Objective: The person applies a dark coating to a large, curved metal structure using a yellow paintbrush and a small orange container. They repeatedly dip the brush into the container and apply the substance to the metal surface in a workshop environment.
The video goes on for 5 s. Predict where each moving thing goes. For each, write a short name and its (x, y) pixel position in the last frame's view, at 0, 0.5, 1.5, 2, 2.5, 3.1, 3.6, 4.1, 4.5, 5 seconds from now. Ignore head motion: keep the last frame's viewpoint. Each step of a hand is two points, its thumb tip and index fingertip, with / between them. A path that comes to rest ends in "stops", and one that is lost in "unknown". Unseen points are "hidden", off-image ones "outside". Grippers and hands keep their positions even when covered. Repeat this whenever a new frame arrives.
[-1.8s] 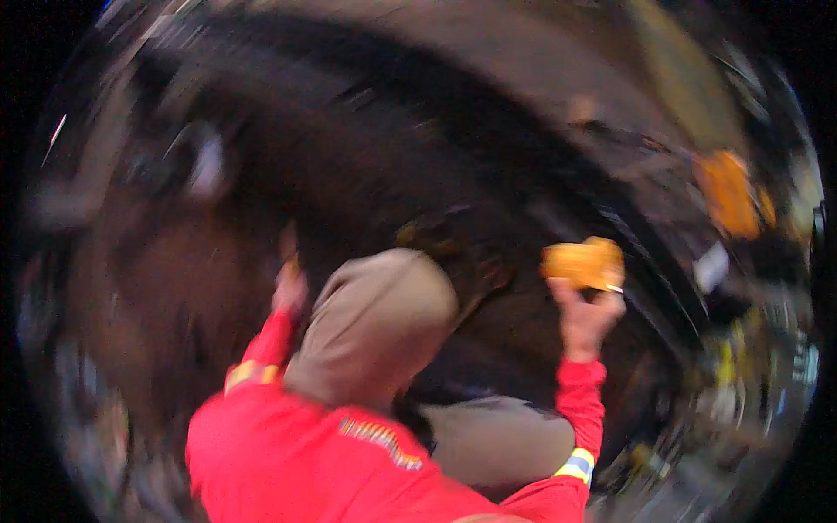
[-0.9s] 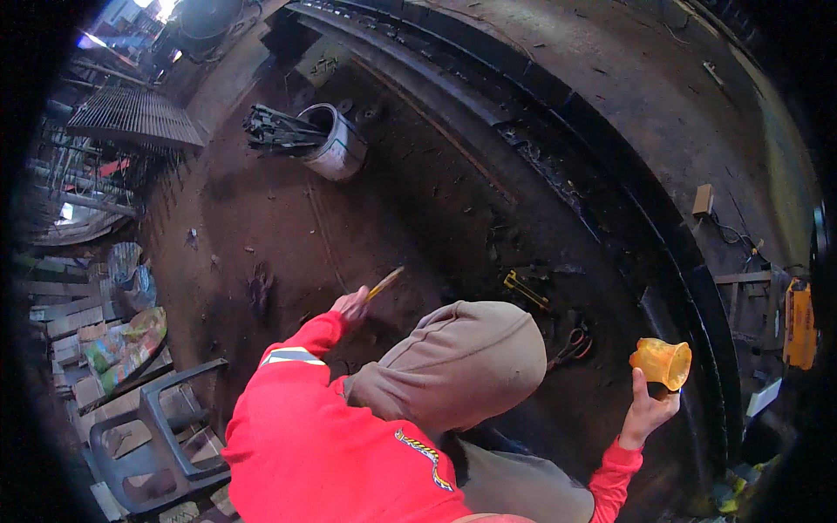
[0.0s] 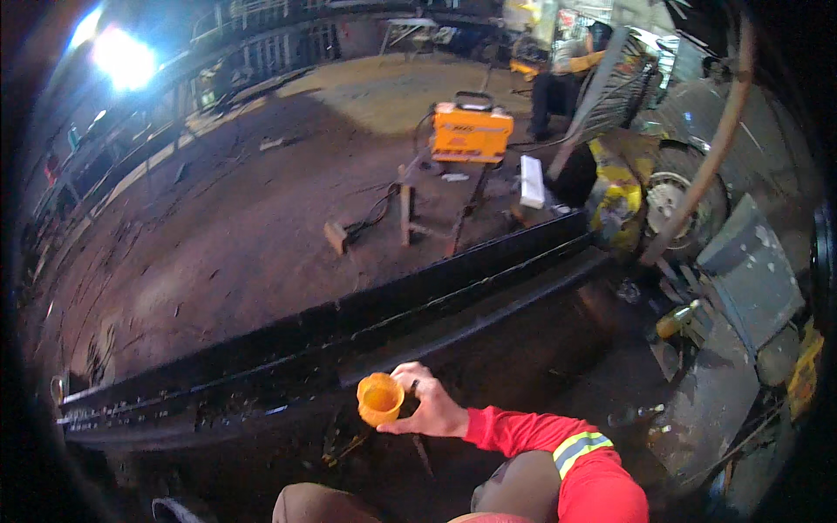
yellow paintbrush: hidden hidden (289, 394) (362, 392) (365, 404) (343, 400) (363, 408) (354, 402) (193, 387) (223, 376)
small orange container: (379, 399) (384, 383) (392, 371) (387, 390) (389, 397) (393, 391) (400, 390) (390, 402) stops
left hand: (277, 446)/(270, 446) (298, 382)/(289, 379) (260, 418)/(255, 402) (354, 406)/(357, 395) (353, 412)/(352, 402) (318, 412)/(318, 407) (338, 420)/(347, 427) (336, 422)/(342, 416) (198, 420)/(188, 399) (210, 389)/(206, 379)
right hand: (383, 426)/(389, 392) (386, 411)/(389, 376) (395, 395)/(402, 363) (396, 406)/(395, 377) (400, 413)/(398, 384) (399, 412)/(402, 381) (403, 411)/(410, 381) (395, 421)/(395, 391) (395, 425)/(396, 397) (398, 425)/(398, 399)

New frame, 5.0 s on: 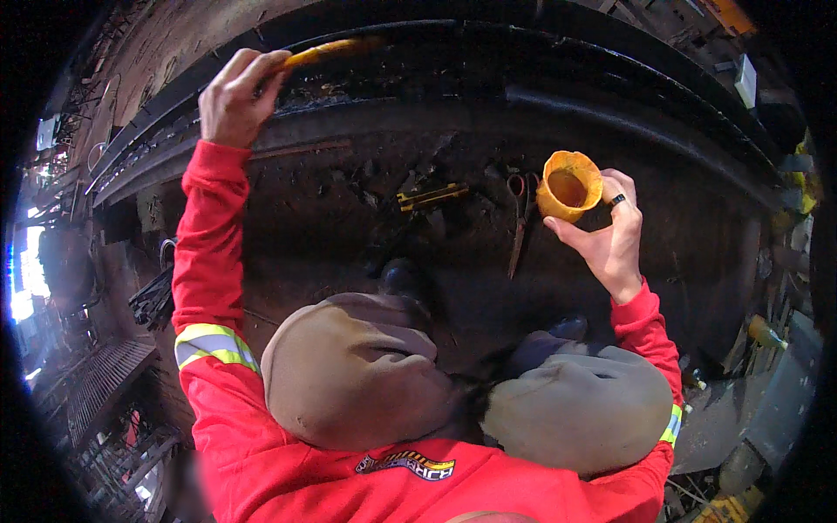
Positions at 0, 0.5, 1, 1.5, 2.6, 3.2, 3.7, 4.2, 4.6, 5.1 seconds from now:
yellow paintbrush: (318, 51) (345, 43) (383, 32) (333, 51) (267, 93) (263, 96) (249, 89) (391, 59) (311, 63) (452, 156)
left hand: (285, 70)/(286, 53) (301, 62)/(309, 42) (333, 50)/(348, 27) (287, 76)/(296, 54) (265, 133)/(258, 125) (268, 127)/(254, 123) (256, 123)/(242, 118) (369, 79)/(363, 65) (291, 81)/(288, 68) (382, 159)/(414, 129)

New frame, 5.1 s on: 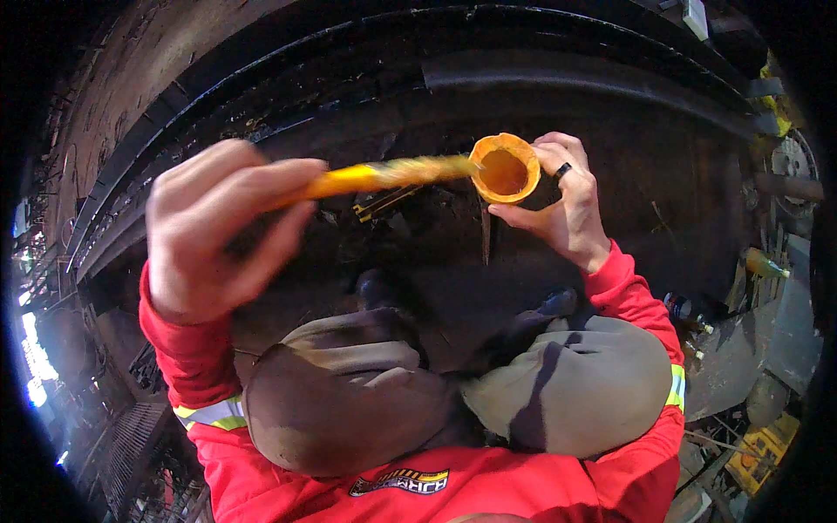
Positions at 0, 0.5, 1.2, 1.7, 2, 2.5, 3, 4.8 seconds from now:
yellow paintbrush: (360, 178) (468, 184) (440, 178) (405, 152) (336, 100) (215, 101) (255, 81) (243, 72)
small orange container: (505, 169) (488, 179) (501, 166) (490, 169) (485, 184) (492, 184) stops
left hand: (291, 201)/(310, 164) (438, 192)/(439, 180) (396, 185)/(399, 202) (354, 179)/(356, 165) (285, 168)/(289, 145) (180, 165)/(169, 142) (218, 127)/(218, 103) (206, 99)/(213, 76)
right hand: (501, 205)/(517, 154) (501, 207)/(512, 159) (509, 195)/(525, 150) (493, 206)/(511, 156) (495, 219)/(507, 169) stops

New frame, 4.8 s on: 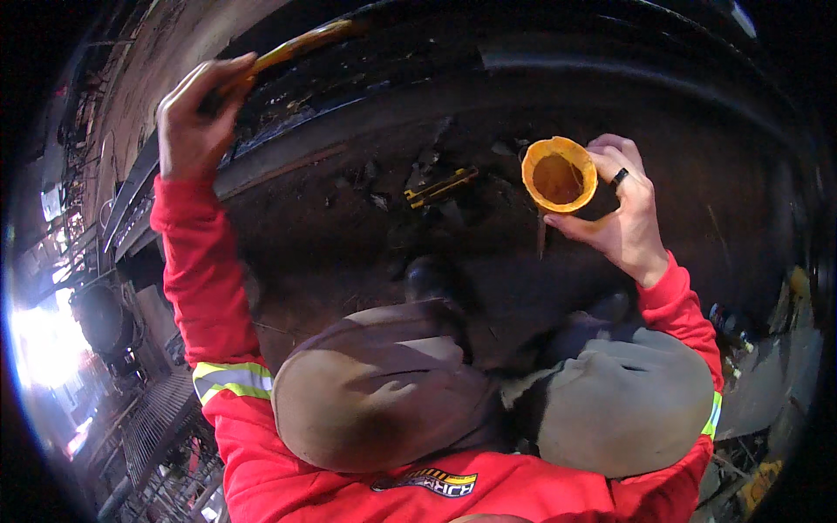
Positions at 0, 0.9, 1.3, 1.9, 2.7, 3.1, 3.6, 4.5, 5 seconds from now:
yellow paintbrush: (282, 54) (250, 82) (337, 42) (344, 15) (379, 24) (361, 41) (363, 39) (333, 23) (327, 36)
left hand: (244, 82)/(249, 59) (218, 117)/(215, 94) (297, 67)/(308, 45) (281, 53)/(295, 22) (329, 52)/(340, 24) (334, 61)/(328, 52) (326, 58)/(322, 47) (284, 58)/(277, 50) (287, 60)/(279, 55)

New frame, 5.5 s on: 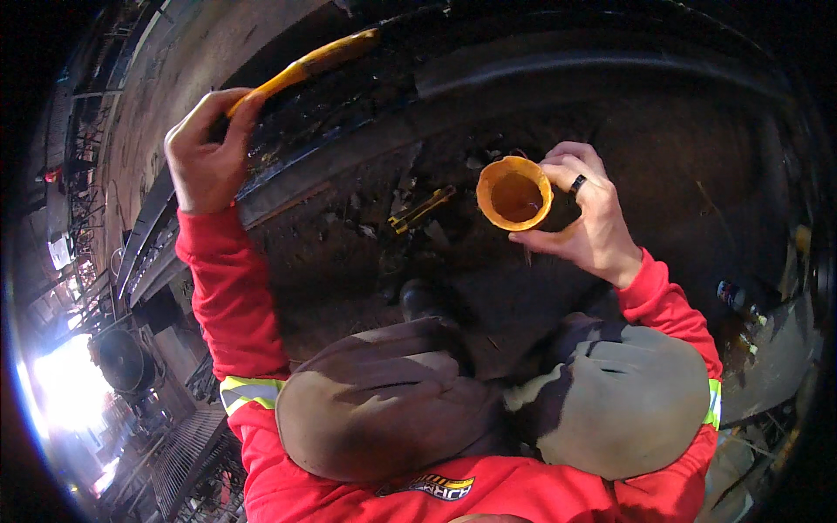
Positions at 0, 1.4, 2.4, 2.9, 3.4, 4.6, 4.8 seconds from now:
yellow paintbrush: (292, 73) (308, 68) (283, 61) (320, 78) (340, 78) (267, 133) (214, 180)
small orange container: (514, 194) (514, 196) (519, 194) (512, 199) (517, 194) (536, 190) (534, 189)
left hand: (255, 100)/(250, 94) (274, 96)/(269, 83) (255, 107)/(243, 98) (294, 129)/(283, 116) (321, 149)/(320, 129) (269, 176)/(255, 179) (233, 213)/(219, 214)

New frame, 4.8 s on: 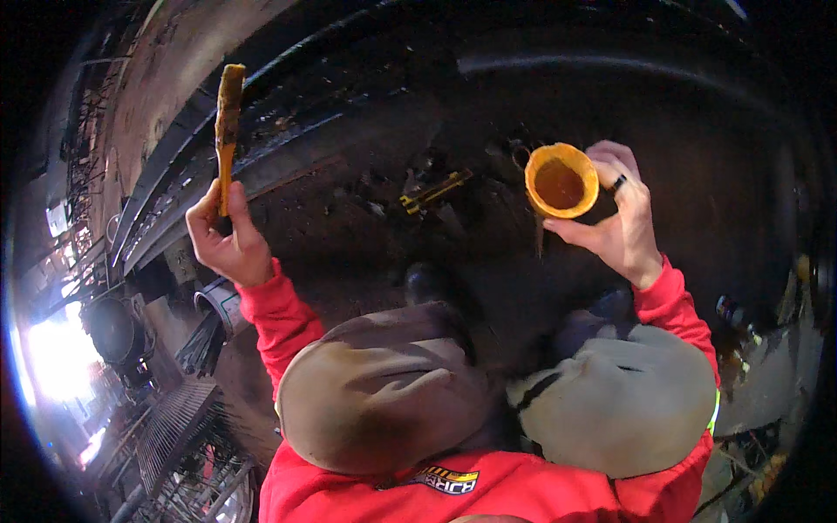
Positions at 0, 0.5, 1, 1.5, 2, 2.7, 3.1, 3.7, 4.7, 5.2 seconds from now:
yellow paintbrush: (226, 139) (270, 92) (363, 42) (229, 153) hidden hidden (114, 30) (67, 123) (157, 139) (196, 136)
small orange container: (561, 180) (560, 182) (566, 178) (618, 92) outside hidden hidden hidden outside outside
left hand: (243, 175)/(227, 176) (254, 118)/(244, 111) (333, 66)/(320, 57) (214, 188)/(209, 191) unknown
right hand: (557, 216)/(572, 168) (557, 219)/(574, 169) (560, 214)/(579, 164) (602, 141)/(613, 50) unknown

